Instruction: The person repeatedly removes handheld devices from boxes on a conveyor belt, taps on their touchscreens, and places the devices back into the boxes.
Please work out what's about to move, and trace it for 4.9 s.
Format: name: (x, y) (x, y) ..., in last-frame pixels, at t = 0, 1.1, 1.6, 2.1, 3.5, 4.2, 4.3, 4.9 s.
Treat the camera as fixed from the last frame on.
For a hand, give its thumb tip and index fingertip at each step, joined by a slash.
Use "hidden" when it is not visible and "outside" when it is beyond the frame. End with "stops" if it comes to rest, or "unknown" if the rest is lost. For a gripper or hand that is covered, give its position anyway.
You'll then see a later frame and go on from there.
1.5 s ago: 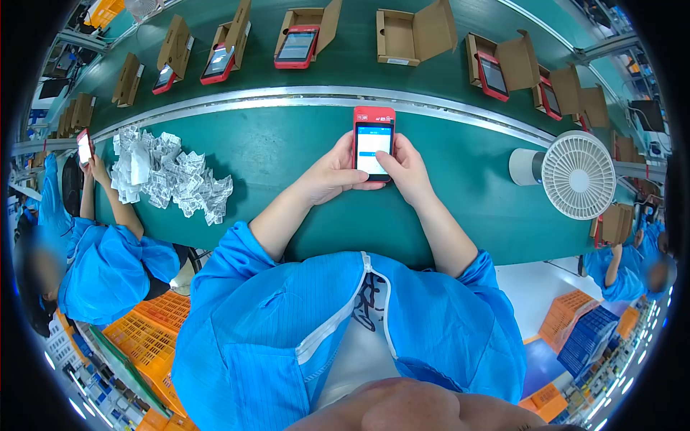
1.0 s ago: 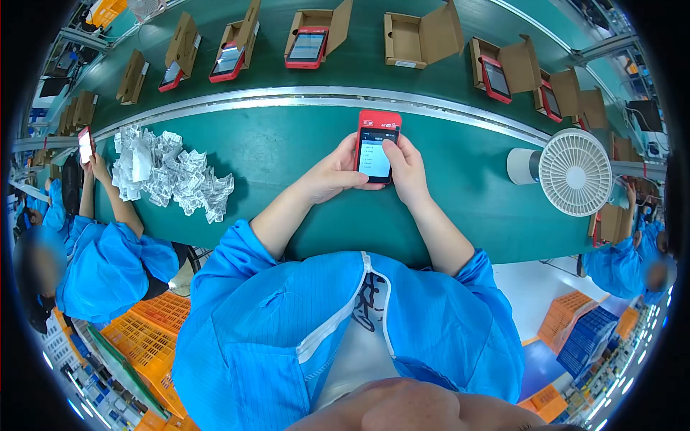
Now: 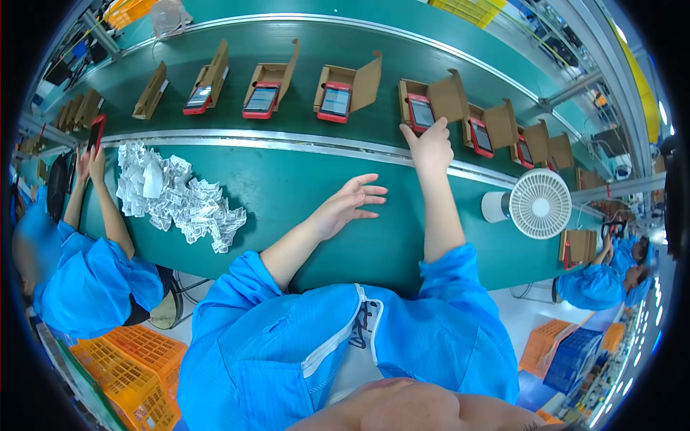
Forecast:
red handheld touchscreen device: (420, 112) (456, 131) stops
red handheld touchscreen device: (335, 101) (365, 186) (369, 192) (366, 193) (371, 191) (369, 195) (366, 193) (367, 178)
left hand: (363, 193)/(376, 177) (355, 199)/(368, 165) (361, 219)/(371, 172) (358, 195)/(367, 173) (360, 211)/(369, 174) (353, 189)/(367, 179) (351, 185)/(365, 178) (344, 179)/(366, 172)
right hand: (400, 126)/(431, 128) (454, 280)/(460, 272) (530, 395)/(539, 398) (524, 403)/(534, 404) (526, 404)/(544, 401) (378, 193)/(369, 180) (375, 195)/(365, 181) (353, 207)/(382, 177)

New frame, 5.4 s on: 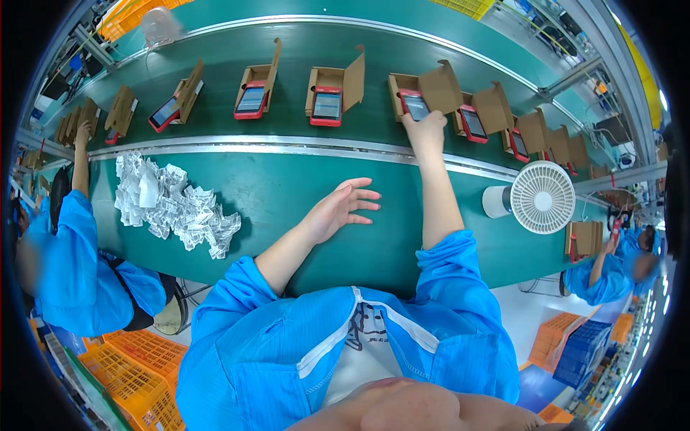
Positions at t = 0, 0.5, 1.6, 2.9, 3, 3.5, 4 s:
red handheld touchscreen device: (414, 107) (439, 120) stops
red handheld touchscreen device: (327, 106) (323, 104) (365, 188) stops
left hand: (349, 185)/(371, 181) (337, 178)/(357, 176) (353, 217)/(362, 180) stops
right hand: (407, 114)/(433, 117) (341, 111)/(323, 120) (376, 195)/(365, 185) (370, 195)/(364, 194) (371, 196)/(364, 194) (369, 198)/(365, 192) (364, 204)/(373, 183)

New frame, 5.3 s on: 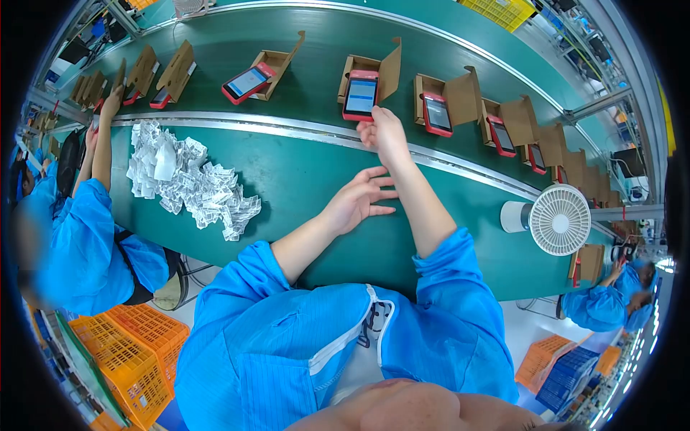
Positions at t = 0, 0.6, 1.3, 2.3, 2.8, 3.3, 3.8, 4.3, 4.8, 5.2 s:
red handheld touchscreen device: (360, 95) (402, 190) (402, 191) (400, 192) (403, 198) (402, 198) (387, 171) (423, 106) (440, 113) (440, 113)
red handheld touchscreen device: (247, 83) (247, 83) (247, 83) (247, 83) (247, 83) (247, 83) (247, 83) (247, 83) (310, 87) (360, 171)
left hand: (377, 181)/(389, 171) (380, 214)/(395, 177) (386, 219)/(395, 182) (387, 220)/(395, 181) (391, 227)/(398, 185) (392, 224)/(398, 184) (373, 187)/(386, 159) (377, 183)/(391, 170) (361, 168)/(380, 170) (346, 157)/(386, 160)
right hand: (377, 106)/(364, 113) (410, 195)/(400, 179) (402, 198)/(399, 181) (398, 200)/(398, 182) (407, 194)/(397, 185) (406, 195)/(397, 186) (377, 202)/(404, 173) (409, 119)/(441, 127) (305, 95)/(296, 98) (379, 196)/(368, 195)

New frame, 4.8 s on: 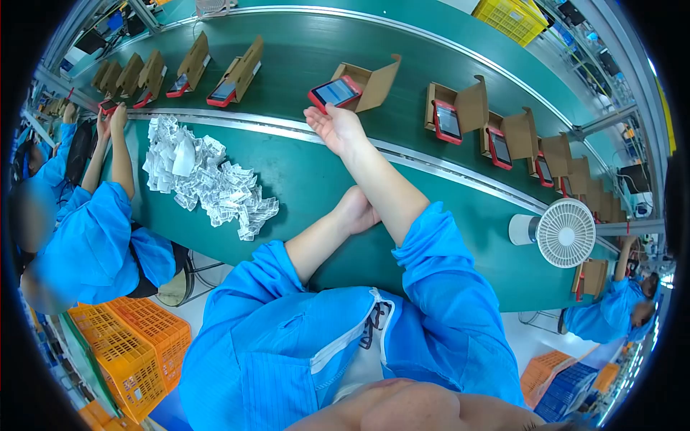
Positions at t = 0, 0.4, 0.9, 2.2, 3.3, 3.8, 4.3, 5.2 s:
red handheld touchscreen device: (334, 94) (381, 179) (411, 195) (412, 199) (411, 193) (391, 144) (432, 118) (463, 129)
red handheld touchscreen device: (223, 93) (223, 93) (223, 93) (223, 93) (223, 93) (223, 93) (223, 93) (283, 92)
open brown cardboard box: (241, 73) (241, 73) (241, 73) (241, 73) (241, 73) (241, 73) (241, 73) (296, 80)
left hand: (381, 176)/(399, 179) (368, 165)/(405, 170) (399, 201)/(410, 181) (400, 224)/(411, 186) (403, 206)/(410, 180) (356, 159)/(391, 157) (366, 163)/(392, 166) (380, 180)/(393, 178)
right hand: (328, 102)/(318, 104) (399, 203)/(387, 202) (418, 209)/(417, 188) (419, 203)/(414, 197) (423, 205)/(419, 198) (417, 162)/(403, 171) (450, 132)/(439, 134) (298, 99)/(283, 107)

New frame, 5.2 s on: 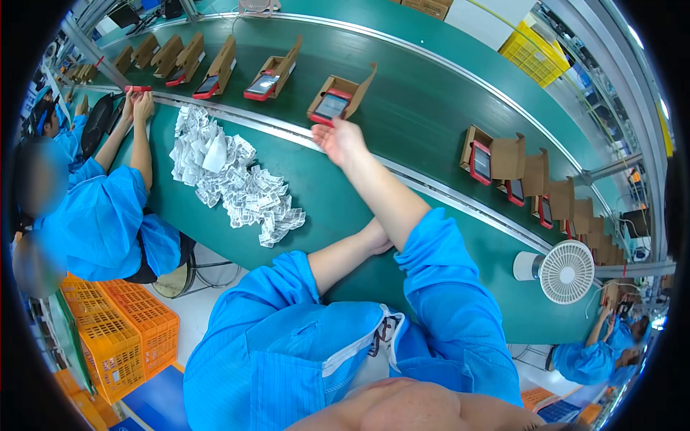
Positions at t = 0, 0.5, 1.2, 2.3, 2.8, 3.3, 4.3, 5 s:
red handheld touchscreen device: (330, 107) (442, 146) (437, 220) (435, 226) (435, 225) (436, 230) (471, 164) (517, 195)
open brown cardboard box: (343, 97) (525, 185) stops
left hand: (409, 208)/(421, 207) (410, 201)/(422, 202) (417, 238)/(428, 208) (418, 248)/(430, 214) (420, 248)/(431, 214) (422, 252)/(431, 216) (401, 206)/(421, 181) unknown
right hand: (338, 116)/(322, 121) (452, 163)/(441, 167) (434, 232)/(432, 215) (434, 230)/(429, 226) (430, 232)/(429, 225) (440, 228)/(431, 223) (485, 177)/(468, 181) unknown

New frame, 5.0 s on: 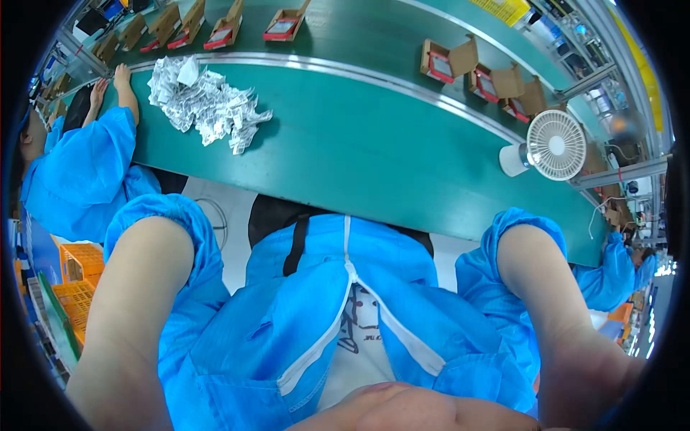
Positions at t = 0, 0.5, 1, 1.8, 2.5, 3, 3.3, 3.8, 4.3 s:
red handheld touchscreen device: (282, 27) (282, 27) (282, 27) (282, 27) (282, 27) (282, 27) (309, 20) (373, 27) (375, 40)
open brown cardboard box: (290, 18) (290, 18) (290, 18) (290, 18) (290, 18) (290, 18) (322, 13) (381, 21) (388, 25)

